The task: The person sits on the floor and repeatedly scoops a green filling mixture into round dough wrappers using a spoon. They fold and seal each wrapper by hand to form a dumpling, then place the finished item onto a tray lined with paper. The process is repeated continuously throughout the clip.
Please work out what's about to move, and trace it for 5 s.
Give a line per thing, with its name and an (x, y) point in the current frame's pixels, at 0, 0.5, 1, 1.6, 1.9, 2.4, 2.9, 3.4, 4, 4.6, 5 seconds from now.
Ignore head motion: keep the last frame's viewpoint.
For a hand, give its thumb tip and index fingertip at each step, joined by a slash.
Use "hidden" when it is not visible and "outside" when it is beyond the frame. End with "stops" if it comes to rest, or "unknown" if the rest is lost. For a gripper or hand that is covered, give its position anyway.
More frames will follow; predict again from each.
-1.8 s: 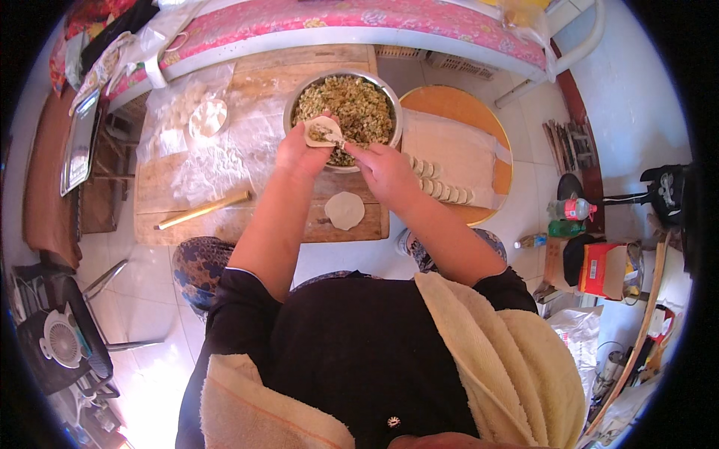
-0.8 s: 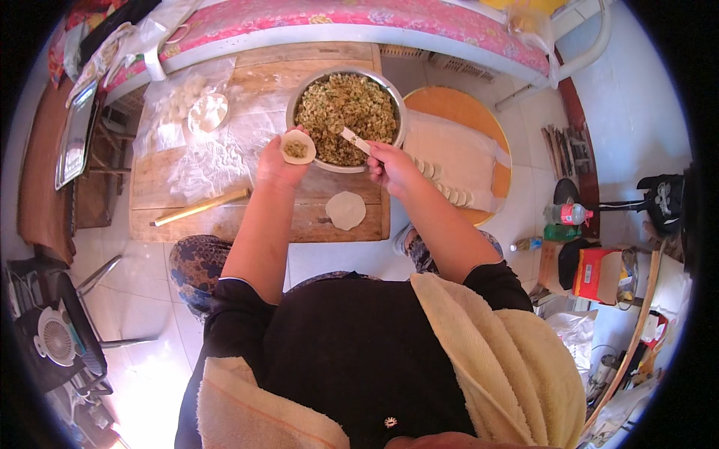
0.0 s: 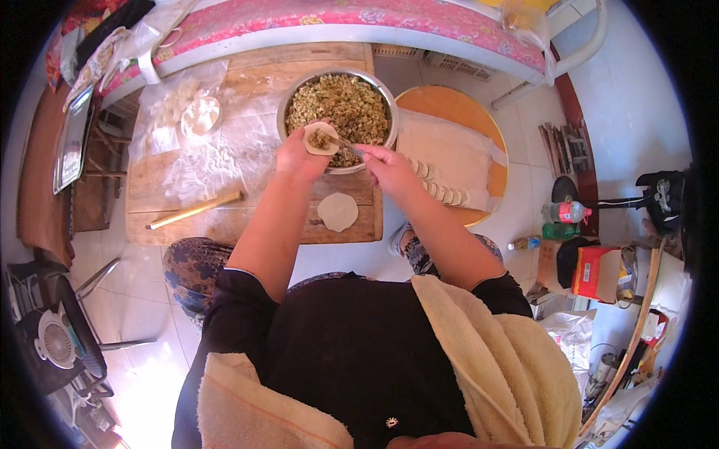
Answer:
flat metal filling spoon: (344, 145) (338, 147) (334, 148) hidden hidden hidden hidden hidden hidden hidden (355, 181)
round dough dumpling wrapper: (320, 139) (321, 133) (316, 138) (299, 189) (297, 231) (280, 278) (277, 256) (289, 261) (302, 276) (296, 261) (293, 232)
left hand: (302, 129)/(321, 118) (301, 125)/(319, 114) (297, 128)/(316, 118) (235, 158)/(303, 155) (229, 200)/(298, 193) (303, 290)/(305, 251) (298, 264)/(307, 237) (300, 263)/(304, 228) (302, 269)/(315, 253) (305, 260)/(312, 239) (287, 237)/(291, 223)
right hand: (366, 156)/(355, 150) (367, 173)/(349, 156) (362, 171)/(346, 157) (340, 186)/(338, 165) (313, 256)/(310, 258) (292, 273)/(296, 261) (292, 271)/(285, 261) (291, 262)/(288, 255) (291, 265)/(280, 258) (290, 258)/(276, 234) (307, 259)/(306, 224)

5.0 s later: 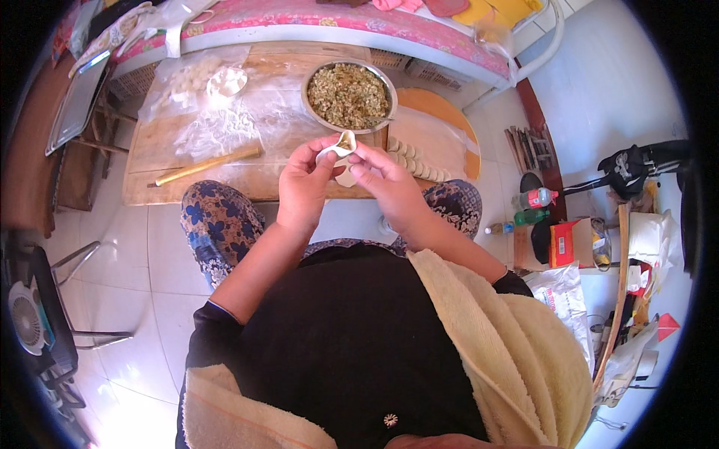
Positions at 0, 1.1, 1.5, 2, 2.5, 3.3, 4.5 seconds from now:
round dough dumpling wrapper: (339, 148) (351, 154) (353, 171) (351, 177) (356, 174) (357, 181) (362, 185)
left hand: (334, 153)/(337, 143) (339, 157)/(350, 152) (358, 183)/(341, 135) (371, 184)/(366, 148) (361, 179)/(367, 152) (371, 184)/(376, 160) (380, 195)/(384, 163)
right hand: (355, 166)/(348, 146) (348, 170)/(350, 144) (363, 168)/(363, 158) (356, 176)/(350, 163) (365, 172)/(363, 141) (380, 182)/(376, 171) (377, 189)/(376, 184)

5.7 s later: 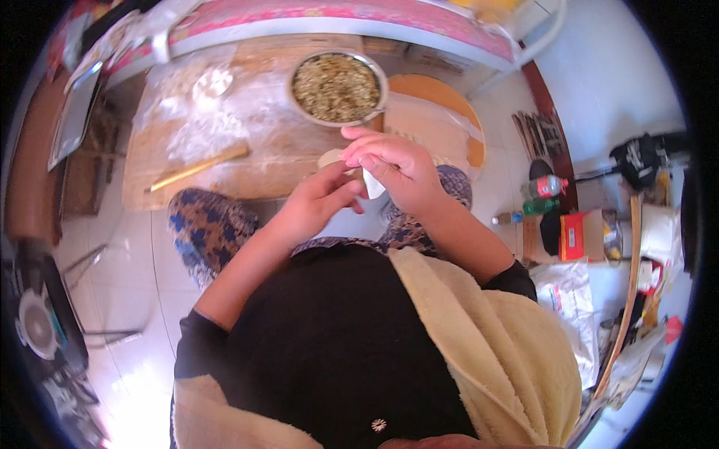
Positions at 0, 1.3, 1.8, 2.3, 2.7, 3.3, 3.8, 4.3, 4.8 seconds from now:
round dough dumpling wrapper: (372, 183) (418, 151) (419, 152) (423, 143) stops
round dough dumpling wrapper: (330, 158) (330, 158) (330, 158) (330, 158) (330, 158) (331, 169) (336, 167) (336, 167) (297, 143)
left hand: (357, 184)/(364, 179) (291, 170)/(292, 157) (290, 170)/(292, 157) (297, 161)/(295, 156) (315, 161)/(307, 153) (317, 165)/(309, 164) (331, 172)/(330, 173) (324, 170)/(323, 171) (262, 167)/(260, 169)
right hand: (363, 163)/(352, 161) (423, 146)/(423, 144) (421, 148)/(421, 145) (432, 115)/(436, 116) (366, 105)/(375, 119) (338, 178)/(341, 173) (332, 186)/(337, 170) (342, 172)/(341, 170) (307, 146)/(306, 149)

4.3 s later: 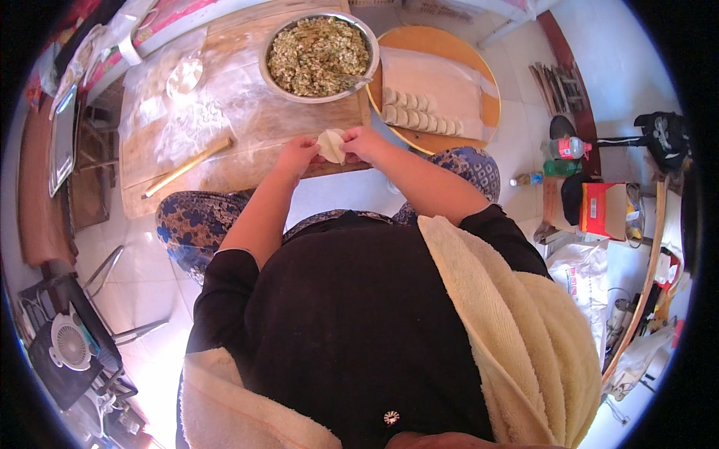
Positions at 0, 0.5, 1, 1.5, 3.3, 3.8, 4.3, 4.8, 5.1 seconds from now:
flat metal filling spoon: (357, 80) (357, 80) (357, 80) (361, 80) (333, 65) (344, 64) (337, 72) (330, 62) (319, 73)
round dough dumpling wrapper: (330, 144) (282, 125) (282, 116) (283, 107) (306, 67) (276, 73) (275, 80) (294, 70) (299, 65)
left hand: (320, 146)/(319, 146) (255, 150)/(253, 151) (320, 129)/(302, 104) (290, 109)/(273, 103) (282, 66)/(301, 57) (256, 77)/(270, 62) (254, 83)/(273, 67) (275, 70)/(292, 60) (280, 66)/(300, 54)
right hand: (339, 146)/(339, 143) (292, 129)/(293, 130) (379, 71)/(370, 76) (366, 85)/(368, 75) (350, 73)/(341, 64) (366, 71)/(358, 66) (350, 74)/(344, 77) (351, 67)/(340, 65) (344, 92)/(329, 79)

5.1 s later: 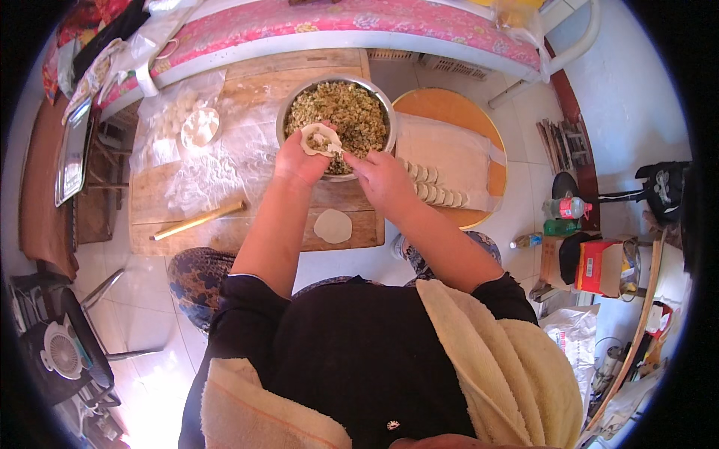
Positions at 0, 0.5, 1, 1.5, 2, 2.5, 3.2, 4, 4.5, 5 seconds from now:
flat metal filling spoon: (338, 150) (361, 141) (355, 144) (337, 148) (339, 154) (365, 165) hidden hidden hidden hidden
round dough dumpling wrapper: (319, 140) (303, 148) (295, 150) (317, 142) (315, 135) (314, 136) (295, 267) (271, 275) (292, 284) (295, 297)
left hand: (298, 131)/(320, 121) (281, 142)/(302, 128) (274, 144)/(293, 130) (287, 130)/(319, 121) (286, 123)/(314, 112) (297, 122)/(314, 108) (280, 260)/(313, 233) (288, 282)/(292, 251) (297, 286)/(302, 265) (296, 289)/(306, 271)
right hand: (360, 173)/(347, 158) (379, 151)/(375, 145) (372, 147)/(363, 147) (359, 172)/(347, 155) (367, 176)/(354, 162) (371, 164)/(370, 149) (309, 263)/(315, 255) (285, 289)/(272, 277) (287, 285)/(286, 275) (282, 292)/(271, 284)

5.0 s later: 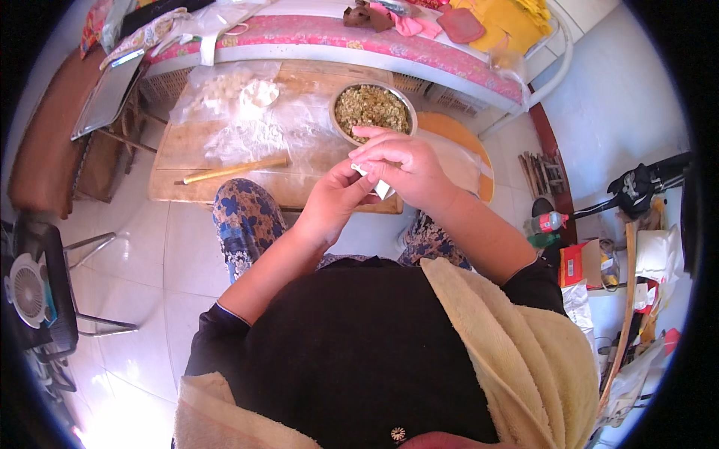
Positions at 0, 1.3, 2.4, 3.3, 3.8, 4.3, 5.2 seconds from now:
round dough dumpling wrapper: (373, 181) (389, 155) (382, 164) (388, 177) (401, 180) (397, 178) (411, 192)
left hand: (376, 173)/(381, 166) (383, 164)/(383, 149) (373, 169)/(379, 160) (394, 183)/(398, 160) (403, 187)/(407, 165) (399, 184)/(400, 160) (421, 201)/(426, 171)
right hand: (370, 167)/(361, 162) (393, 176)/(390, 149) (381, 172)/(383, 151) (392, 174)/(386, 157) (404, 187)/(408, 149) (425, 181)/(429, 172) (428, 192)/(431, 184)

